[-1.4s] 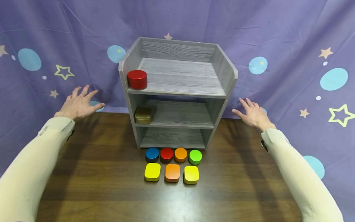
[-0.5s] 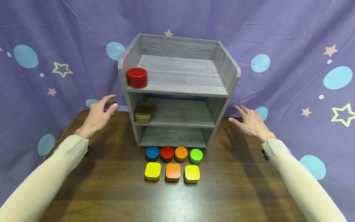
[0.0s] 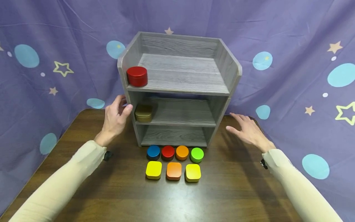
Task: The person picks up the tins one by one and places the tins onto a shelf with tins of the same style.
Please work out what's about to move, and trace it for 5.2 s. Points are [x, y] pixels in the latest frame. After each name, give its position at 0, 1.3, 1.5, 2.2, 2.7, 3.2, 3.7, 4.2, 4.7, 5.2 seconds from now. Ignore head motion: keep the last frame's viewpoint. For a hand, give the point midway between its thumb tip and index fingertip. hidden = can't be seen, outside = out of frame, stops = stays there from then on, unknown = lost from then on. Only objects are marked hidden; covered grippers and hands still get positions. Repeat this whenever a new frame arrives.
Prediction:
green round tin: [197, 155] [197, 155] [197, 155] [197, 155] [197, 155] [197, 155] [198, 155] [197, 152] [193, 149] [185, 131]
right hand: [225, 120] [208, 151] [205, 152] [199, 155] [196, 156] [193, 156] [194, 156] [193, 153] [188, 150] [180, 132]

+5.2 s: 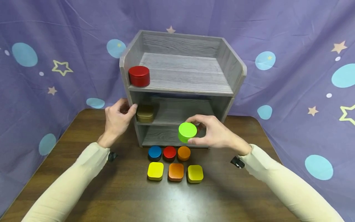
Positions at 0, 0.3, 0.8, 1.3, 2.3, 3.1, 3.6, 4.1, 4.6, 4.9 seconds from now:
green round tin: [187, 132] [183, 122] [176, 94] [166, 80] [162, 78] stops
right hand: [183, 133] [179, 123] [171, 94] [161, 80] [157, 78] [160, 74] [171, 74] [187, 89] [192, 117] [191, 131]

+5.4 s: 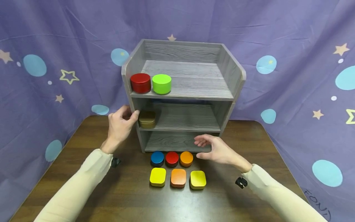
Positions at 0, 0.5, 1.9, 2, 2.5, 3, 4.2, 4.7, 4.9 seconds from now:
orange round tin: [186, 159] [186, 159] [186, 159] [186, 159] [185, 160] [186, 161] [186, 151] [186, 144] [186, 140]
right hand: [192, 147] [192, 154] [186, 160] [186, 160] [182, 159] [182, 160] [182, 152] [183, 144] [183, 140]

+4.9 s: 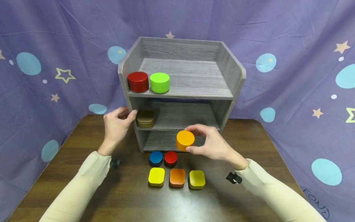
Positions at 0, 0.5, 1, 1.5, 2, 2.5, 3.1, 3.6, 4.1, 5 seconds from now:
orange round tin: [185, 140] [187, 127] [191, 106] [186, 87] [184, 84] stops
right hand: [182, 140] [183, 127] [188, 105] [183, 87] [180, 84] [178, 83] [188, 76] [201, 86] [200, 104] [183, 141]

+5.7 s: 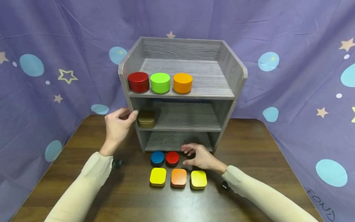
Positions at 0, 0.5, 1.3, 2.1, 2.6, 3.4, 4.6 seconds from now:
red round tin: [172, 158] [172, 158] [172, 158] [173, 159] [175, 157] [179, 152] [192, 132]
right hand: [178, 156] [175, 157] [170, 159] [169, 158] [172, 156] [176, 152] [187, 133]

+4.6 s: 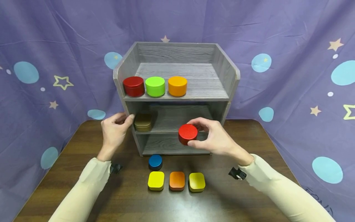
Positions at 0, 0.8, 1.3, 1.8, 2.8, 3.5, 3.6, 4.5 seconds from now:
red round tin: [187, 134] [197, 112] [200, 101] [202, 89] [198, 87] stops
right hand: [184, 135] [194, 112] [196, 100] [197, 88] [195, 84] [205, 88] [206, 92] [180, 133]

